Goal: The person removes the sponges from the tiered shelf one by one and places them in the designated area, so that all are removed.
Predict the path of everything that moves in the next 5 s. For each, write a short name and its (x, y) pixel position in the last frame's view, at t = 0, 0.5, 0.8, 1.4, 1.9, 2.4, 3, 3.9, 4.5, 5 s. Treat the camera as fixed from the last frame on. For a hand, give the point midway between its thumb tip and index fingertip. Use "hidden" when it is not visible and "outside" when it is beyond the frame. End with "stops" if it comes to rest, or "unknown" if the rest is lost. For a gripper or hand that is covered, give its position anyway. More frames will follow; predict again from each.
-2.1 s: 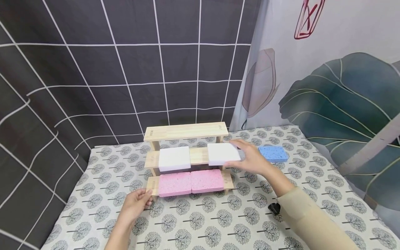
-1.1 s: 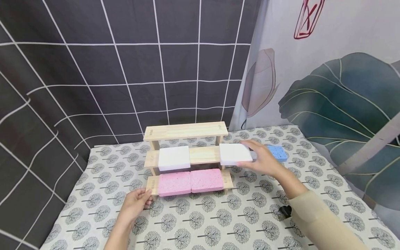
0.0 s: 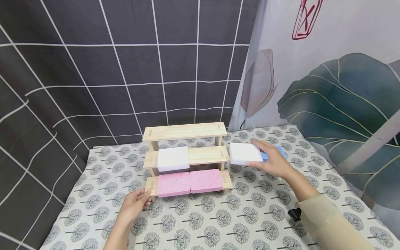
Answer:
white sponge: (245, 153) (250, 157) (254, 160) (254, 167) (252, 171) (252, 172) (249, 174) stops
right hand: (253, 153) (258, 156) (259, 160) (259, 166) (259, 171) (260, 172) (259, 158) (246, 154) (234, 153) (227, 153)

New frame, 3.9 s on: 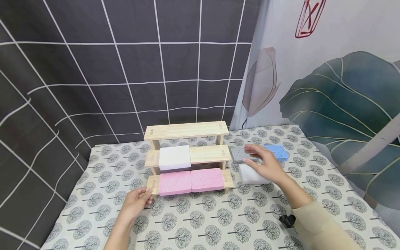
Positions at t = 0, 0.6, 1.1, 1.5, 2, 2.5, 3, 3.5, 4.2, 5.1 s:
right hand: (248, 154) (235, 152) (229, 152) (225, 153) (217, 153) (211, 153) (204, 153) (197, 153) (190, 154) (184, 155)

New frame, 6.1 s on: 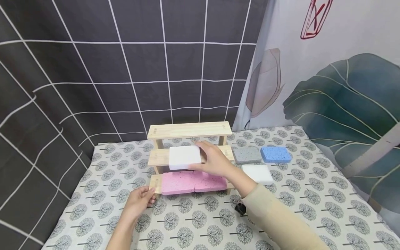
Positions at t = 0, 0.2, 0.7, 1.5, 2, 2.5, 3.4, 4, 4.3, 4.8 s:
white sponge: (185, 158) (188, 158) (193, 157) (198, 158) (202, 156) (211, 155) (217, 153) (227, 153) (235, 153) (250, 154)
right hand: (192, 154) (195, 156) (202, 155) (207, 156) (210, 154) (220, 153) (226, 151) (236, 152) (244, 152) (260, 153)

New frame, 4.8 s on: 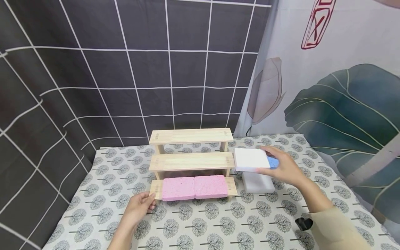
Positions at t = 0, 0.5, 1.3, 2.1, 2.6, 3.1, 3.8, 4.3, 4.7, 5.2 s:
white sponge: (251, 160) (262, 163) (272, 168) (283, 173) (290, 177) (287, 180) stops
right hand: (262, 160) (275, 162) (284, 169) (296, 174) (301, 177) (299, 180) (299, 169) (290, 162) (282, 164) (272, 168)

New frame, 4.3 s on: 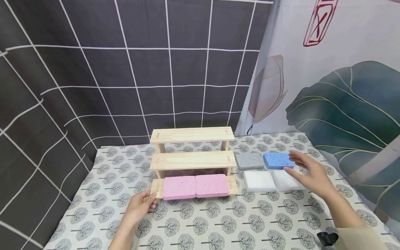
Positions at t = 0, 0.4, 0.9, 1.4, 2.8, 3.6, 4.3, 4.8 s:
right hand: (292, 161) (283, 163) (273, 166) (259, 170) (233, 178) (227, 184) (222, 187) (223, 187)

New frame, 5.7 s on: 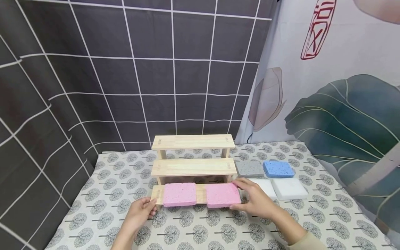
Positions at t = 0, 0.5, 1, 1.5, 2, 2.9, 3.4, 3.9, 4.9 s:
pink sponge: (223, 195) (229, 195) (236, 195) (243, 196) (249, 196) (261, 202) (266, 208) (268, 213) (269, 213)
right hand: (233, 195) (238, 197) (246, 196) (253, 197) (259, 199) (271, 205) (276, 211) (278, 214) (274, 191)

